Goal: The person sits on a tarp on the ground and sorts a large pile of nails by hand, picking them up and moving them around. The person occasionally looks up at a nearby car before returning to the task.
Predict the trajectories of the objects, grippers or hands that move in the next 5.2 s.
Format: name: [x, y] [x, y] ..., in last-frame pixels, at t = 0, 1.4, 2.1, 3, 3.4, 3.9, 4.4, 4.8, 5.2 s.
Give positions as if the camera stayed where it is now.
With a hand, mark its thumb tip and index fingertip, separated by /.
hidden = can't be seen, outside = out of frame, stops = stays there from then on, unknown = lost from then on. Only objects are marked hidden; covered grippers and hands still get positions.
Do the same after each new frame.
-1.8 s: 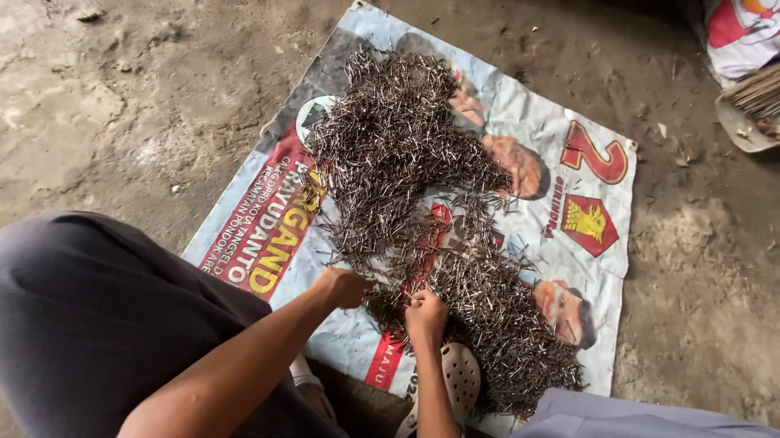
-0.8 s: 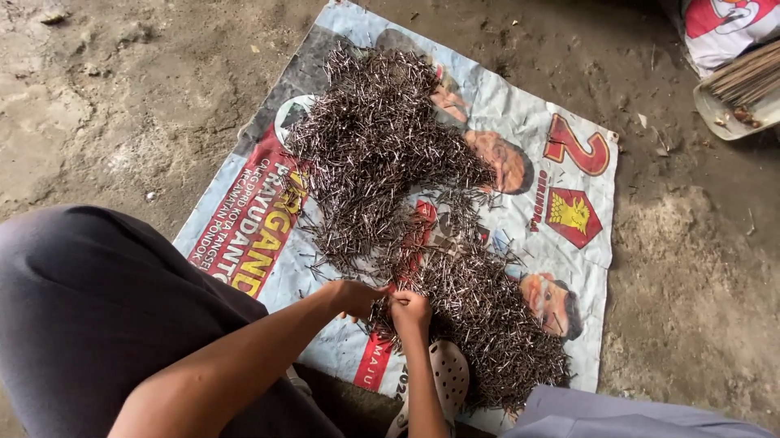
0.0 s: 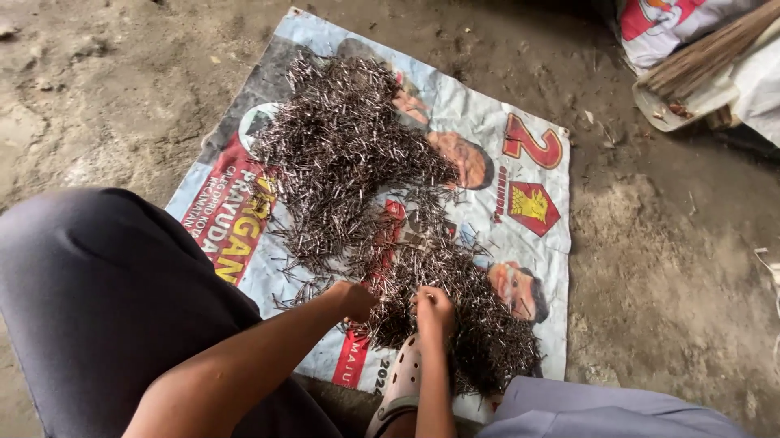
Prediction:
handful of nails: [374, 302] [312, 307] [361, 253] [394, 203] [368, 196] [349, 205] [354, 217] [365, 220] [373, 223]
left hand: [363, 314]/[364, 309] [307, 313]/[325, 292] [322, 275]/[321, 251] [385, 203]/[378, 212] [362, 194]/[361, 192] [345, 202]/[349, 198] [341, 216]/[347, 223] [353, 218]/[361, 219] [357, 224]/[372, 220]
right hand: [416, 297]/[416, 291] [357, 264]/[358, 257] [421, 198]/[414, 177] [354, 294]/[344, 303] [351, 297]/[346, 301] [357, 302]/[355, 308] [366, 311]/[360, 317] [363, 291]/[364, 293] [364, 308]/[359, 315]

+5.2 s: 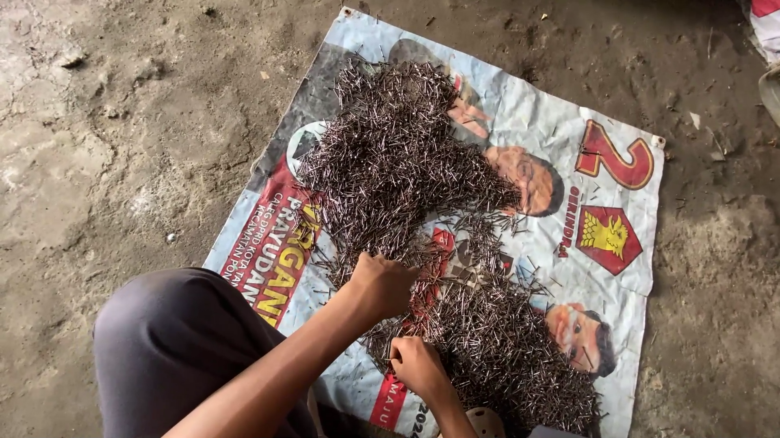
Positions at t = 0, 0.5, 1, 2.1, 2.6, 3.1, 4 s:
handful of nails: [413, 281] [413, 282] [410, 281] [411, 266] [407, 262] [410, 262] [407, 277]
left hand: [396, 285]/[413, 274] [397, 288]/[414, 275] [396, 292]/[402, 283] [402, 271]/[399, 272] [396, 263]/[409, 253] [403, 258]/[409, 255] [388, 288]/[387, 290]
right hand: [401, 359]/[395, 369] [387, 361]/[383, 368] [384, 358]/[384, 362] [424, 317]/[425, 316] [414, 327]/[409, 327] [405, 311]/[403, 309] [397, 313]/[395, 311]

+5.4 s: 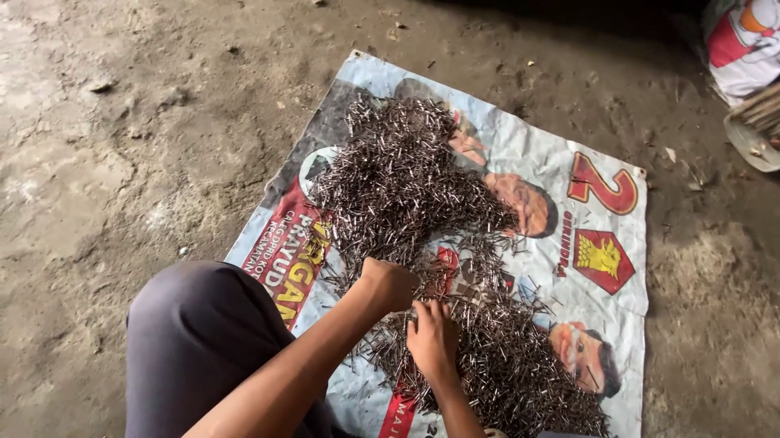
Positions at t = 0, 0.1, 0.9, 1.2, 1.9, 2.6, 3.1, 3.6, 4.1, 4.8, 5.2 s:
handful of nails: [414, 287] [408, 282] [401, 252] [386, 244] [421, 251] [401, 267] [392, 252] [369, 234] [373, 239] [384, 256] [383, 250]
pile of loose nails: [481, 350] [480, 347] [467, 337] [471, 336] [491, 342] [488, 341] [480, 333] [470, 326] [473, 339] [481, 346] [475, 341]
left hand: [402, 292]/[399, 298] [398, 292]/[394, 285] [385, 257]/[388, 264] [367, 251]/[381, 242] [411, 260]/[413, 255] [382, 267]/[389, 272] [372, 258]/[393, 249] [353, 240]/[369, 232] [353, 247]/[375, 234] [362, 261]/[382, 252] [360, 255]/[364, 262]
right hand: [412, 323]/[415, 303] [392, 321]/[397, 317] [377, 316]/[373, 289] [391, 314]/[380, 286] [411, 339]/[418, 304] [395, 333]/[389, 299] [381, 323]/[364, 280] [363, 309]/[346, 273] [377, 332]/[361, 309] [393, 339]/[398, 325] [388, 322]/[406, 289]

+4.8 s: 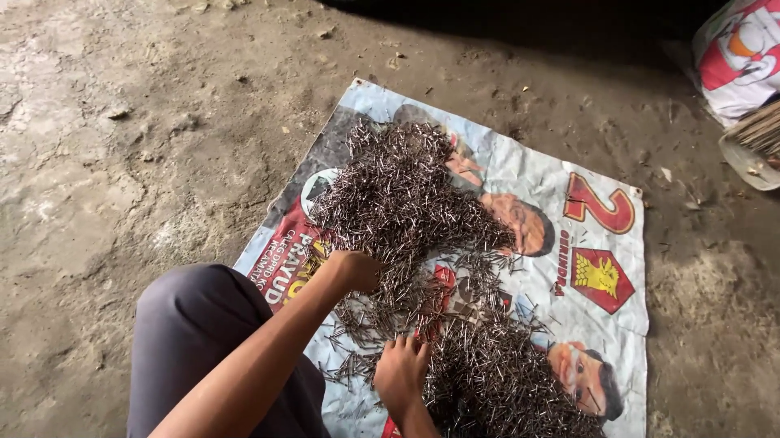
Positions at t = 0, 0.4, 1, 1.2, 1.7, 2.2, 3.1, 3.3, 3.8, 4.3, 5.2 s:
handful of nails: [378, 274] [377, 268] [366, 252] [368, 251] [359, 252] [367, 254] [395, 275] [408, 285] [384, 282] [380, 273] [401, 267]
pile of loose nails: [475, 365] [469, 360] [451, 351] [451, 356] [449, 353] [454, 354] [480, 372] [480, 373] [478, 372] [469, 366] [473, 358]
left hand: [356, 279]/[376, 270] [355, 274]/[358, 280] [347, 259]/[365, 249] [346, 259]/[363, 249] [344, 259]/[352, 258] [353, 262]/[347, 270] [378, 282]/[376, 291] [390, 290]/[392, 296] [363, 288]/[369, 298] [356, 279]/[376, 272] [381, 273]/[385, 281]
right hand: [387, 357]/[393, 344] [383, 341]/[401, 307] [337, 338]/[350, 293] [340, 334]/[347, 292] [332, 340]/[331, 302] [340, 364]/[327, 334] [402, 405]/[398, 384] [401, 409]/[402, 395] [393, 383]/[389, 372] [368, 355]/[369, 323] [388, 363]/[377, 343]

